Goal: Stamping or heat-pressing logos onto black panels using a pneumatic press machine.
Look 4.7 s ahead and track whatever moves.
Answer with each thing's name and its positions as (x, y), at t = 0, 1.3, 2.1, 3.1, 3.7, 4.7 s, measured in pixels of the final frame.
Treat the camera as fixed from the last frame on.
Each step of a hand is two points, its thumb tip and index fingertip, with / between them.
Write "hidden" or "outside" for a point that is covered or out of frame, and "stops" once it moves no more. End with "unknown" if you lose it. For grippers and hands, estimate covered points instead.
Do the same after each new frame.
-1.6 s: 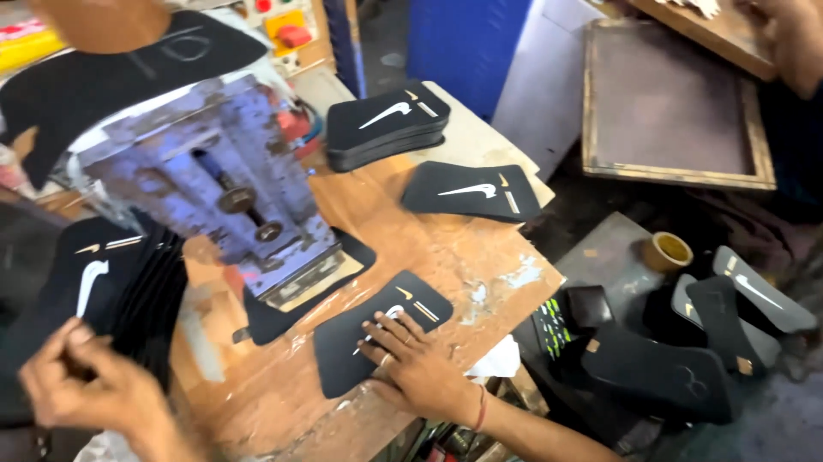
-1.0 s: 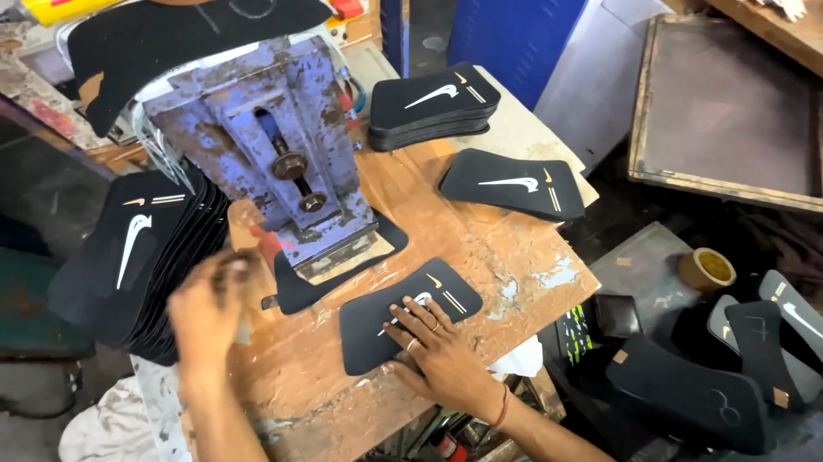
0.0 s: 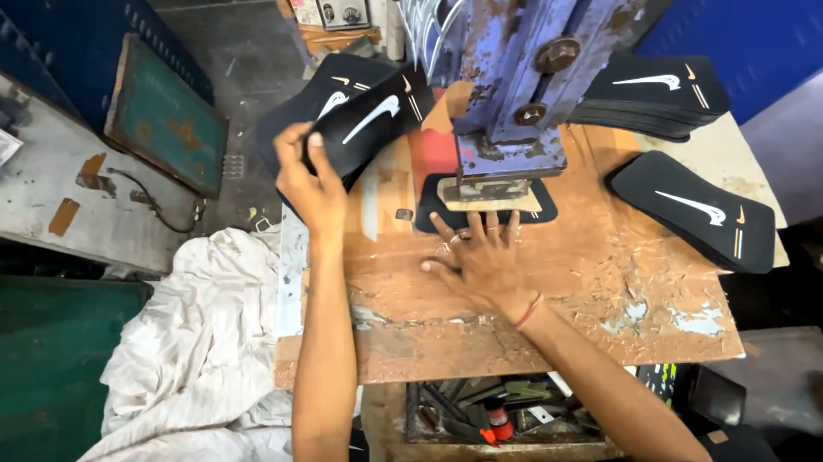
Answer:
black panel with white swoosh logo: (369, 124) (336, 100) (326, 105) stops
black panel with white swoosh logo: (486, 204) (486, 204) (486, 204) (486, 204) (465, 185) (362, 110)
black panel with white swoosh logo: (694, 209) (694, 209) (634, 233) (509, 275) (499, 274) (483, 205)
left hand: (318, 137)/(313, 128) (275, 142)/(255, 116) (330, 148)/(289, 124) (403, 180)/(401, 169) (418, 174)/(416, 164) (293, 130)/(284, 119)
right hand: (425, 268)/(436, 214) (471, 331)/(478, 290) (619, 262)/(620, 232) (485, 318)/(487, 293) (451, 353)/(461, 292) (461, 327)/(463, 276)

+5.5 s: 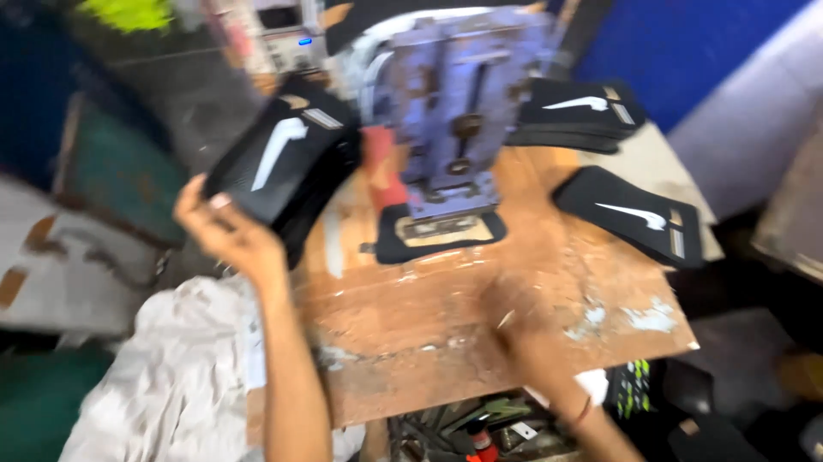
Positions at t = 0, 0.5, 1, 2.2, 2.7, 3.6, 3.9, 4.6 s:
black panel with white swoosh logo: (440, 234) (440, 234) (440, 234) (437, 232) (405, 208) (327, 150) (281, 171) (281, 171)
black panel with white swoosh logo: (631, 216) (546, 293) (533, 285) (496, 327) (496, 327) (522, 323) (515, 341) (471, 281)
black panel with white swoosh logo: hidden hidden (584, 275) (557, 293) stops
brown packing tape roll: hidden hidden outside (767, 91) outside hidden hidden hidden
left hand: (215, 194)/(200, 179) (246, 197)/(188, 181) (228, 199)/(223, 192) (383, 224)/(376, 207) unknown
right hand: (485, 322)/(491, 281) (541, 317)/(540, 282) (535, 316)/(518, 291) (751, 132)/(777, 113) outside (490, 378)/(500, 334) (464, 425)/(479, 359) (462, 325)/(442, 294)

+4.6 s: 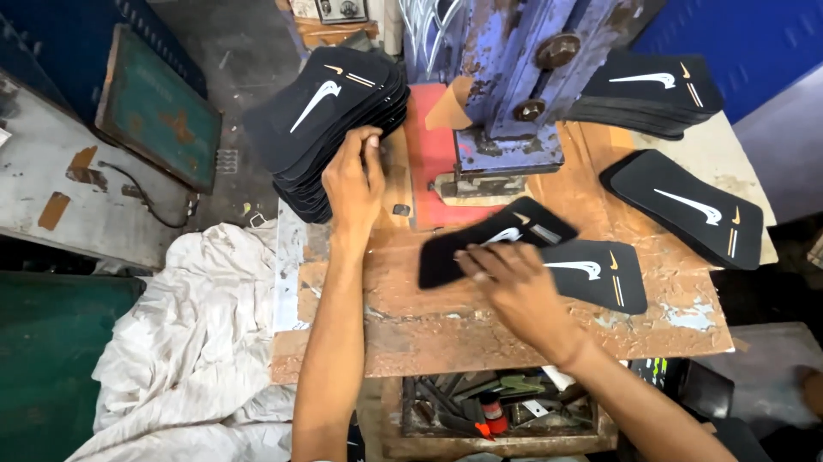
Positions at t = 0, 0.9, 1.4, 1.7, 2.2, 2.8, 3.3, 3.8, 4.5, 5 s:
black panel with white swoosh logo: (496, 243) (479, 192) (477, 194) (477, 194) (477, 194) (477, 194) (477, 194) (475, 195) (445, 170) (365, 115)
black panel with white swoosh logo: (581, 273) (581, 273) (581, 273) (579, 269) (580, 271) (553, 272) (524, 270) (522, 270) (495, 247) (478, 196)
left hand: (372, 137)/(374, 132) (414, 193)/(409, 177) (396, 160)/(397, 154) (366, 131)/(368, 130) (345, 130)/(347, 129) (350, 128)/(346, 125) (361, 131)/(361, 127) (413, 180)/(408, 159) (407, 159)/(404, 150) (305, 128)/(299, 117)
right hand: (481, 286)/(465, 251) (434, 264)/(440, 212) (448, 276)/(451, 227) (537, 301)/(551, 271) (540, 299)/(552, 279) (516, 314)/(529, 279) (490, 310)/(496, 277) (488, 309)/(495, 276) (443, 325)/(450, 266) (418, 261)/(427, 214)

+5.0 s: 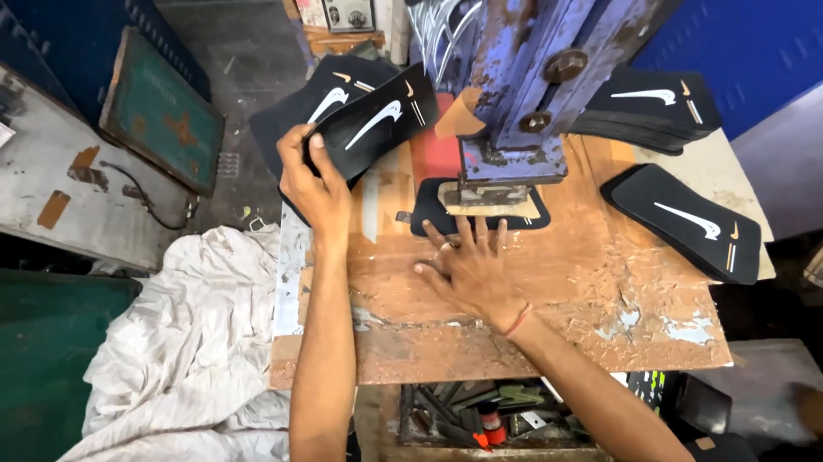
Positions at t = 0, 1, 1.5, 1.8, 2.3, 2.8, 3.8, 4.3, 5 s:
black panel with white swoosh logo: (374, 126) (325, 101) (331, 104) (334, 106) (341, 110) (341, 110) (341, 110) (341, 110) hidden
black panel with white swoosh logo: (481, 207) (497, 216) (497, 216) (497, 216) (497, 216) (484, 221) (388, 125) (380, 126) (345, 114)
black panel with white swoosh logo: (685, 221) (685, 221) (635, 254) (495, 285) (528, 300) (526, 297) (487, 216) stops
black panel with white swoosh logo: hidden hidden (697, 226) (697, 226) (697, 226) (697, 226) (697, 226) (697, 226) (640, 269)
left hand: (313, 136)/(308, 126) (279, 116)/(274, 97) unknown
right hand: (419, 270)/(429, 224) (473, 337)/(472, 309) (607, 272)/(611, 242) (473, 302)/(468, 282) (485, 333)/(499, 291) (479, 349)/(491, 301) (455, 321)/(460, 269) (468, 349)/(473, 303) (619, 288)/(620, 263)

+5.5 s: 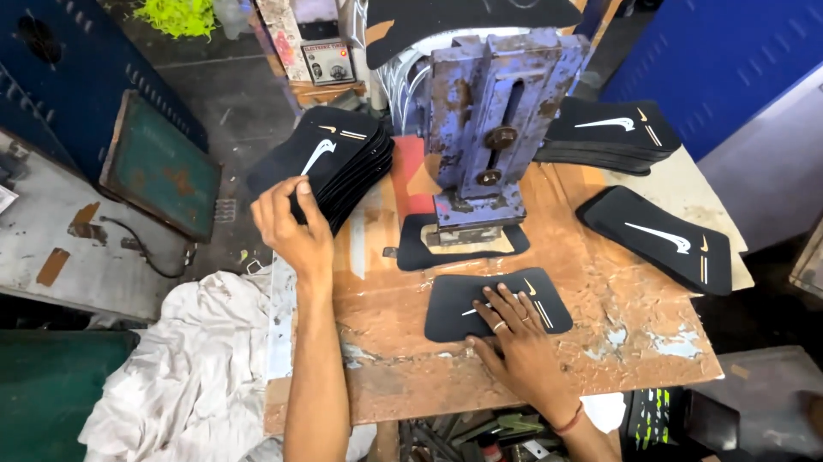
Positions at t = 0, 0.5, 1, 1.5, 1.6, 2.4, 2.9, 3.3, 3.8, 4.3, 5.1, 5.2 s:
black panel with white swoosh logo: (462, 241) (462, 241) (465, 239) (368, 181) (365, 179) (354, 168) (313, 153) (312, 165) stops
black panel with white swoosh logo: (498, 305) (497, 307) (491, 311) (464, 244) (462, 243) (464, 244) (464, 244) (464, 244) (464, 244) (464, 244) (407, 202) (383, 189)
black panel with white swoosh logo: (657, 237) (657, 237) (657, 237) (657, 237) (657, 237) (657, 237) (657, 237) (629, 250) (507, 307) (507, 310) (477, 247) (471, 243)
left hand: (301, 184)/(302, 181) (389, 219)/(381, 204) (417, 234)/(409, 218) (329, 188)/(326, 181) (321, 186)/(316, 178) (295, 184)/(288, 176) (261, 190)/(236, 172) (322, 193)/(267, 167) (314, 187)/(290, 176) (393, 217)/(387, 203) (374, 201)/(374, 193) (349, 195)/(349, 187)
right hand: (471, 342)/(479, 304) (471, 343)/(480, 306) (447, 388)/(454, 330) (414, 312)/(421, 261) (407, 310)/(416, 260) (460, 368)/(461, 324) (484, 354)/(486, 320) (610, 282)/(614, 253) (481, 343)/(490, 307) (481, 344)/(490, 309) (427, 319)/(431, 267) (419, 313)/(424, 262)

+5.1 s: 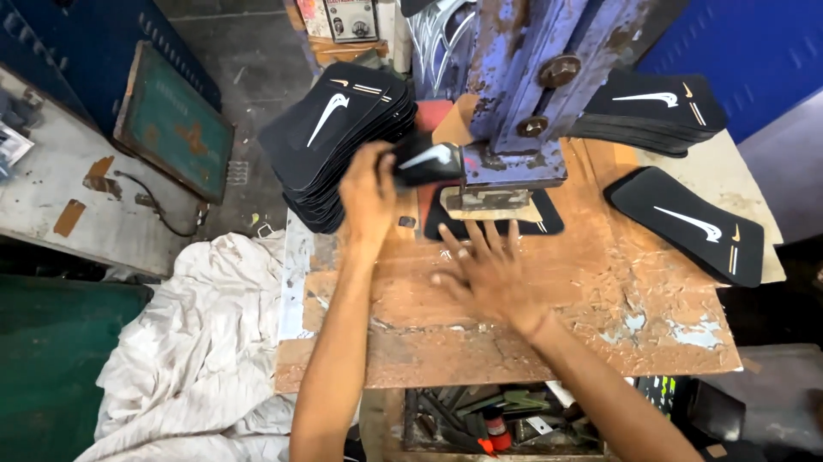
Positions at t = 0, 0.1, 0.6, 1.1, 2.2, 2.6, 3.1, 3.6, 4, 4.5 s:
black panel with white swoosh logo: (424, 159) (400, 142) (379, 122) (365, 110) (346, 111) stops
black panel with white swoosh logo: (494, 213) (487, 208) (485, 214) (485, 214) (485, 214) (485, 214) (487, 218) (433, 158) (387, 131) (380, 117)
black panel with white swoosh logo: (688, 223) (688, 223) (688, 223) (688, 223) (518, 290) (518, 291) (518, 288) (502, 238) (485, 214) (487, 209)
left hand: (388, 158)/(388, 149) (363, 148)/(363, 140) (321, 138)/(314, 127) (288, 144)/(272, 128) (340, 150)/(321, 136) (365, 153)/(366, 142) (430, 210)/(426, 187) (392, 158)/(394, 149) (328, 144)/(322, 131) (315, 140)/(307, 123)
right hand: (436, 284)/(443, 231) (428, 277)/(437, 225) (445, 323)/(449, 270) (464, 339)/(469, 296) (485, 324)/(497, 287) (487, 325)/(498, 289) (488, 326)/(498, 288) (448, 314)/(456, 257) (428, 282)/(441, 235) (469, 343)/(472, 298)

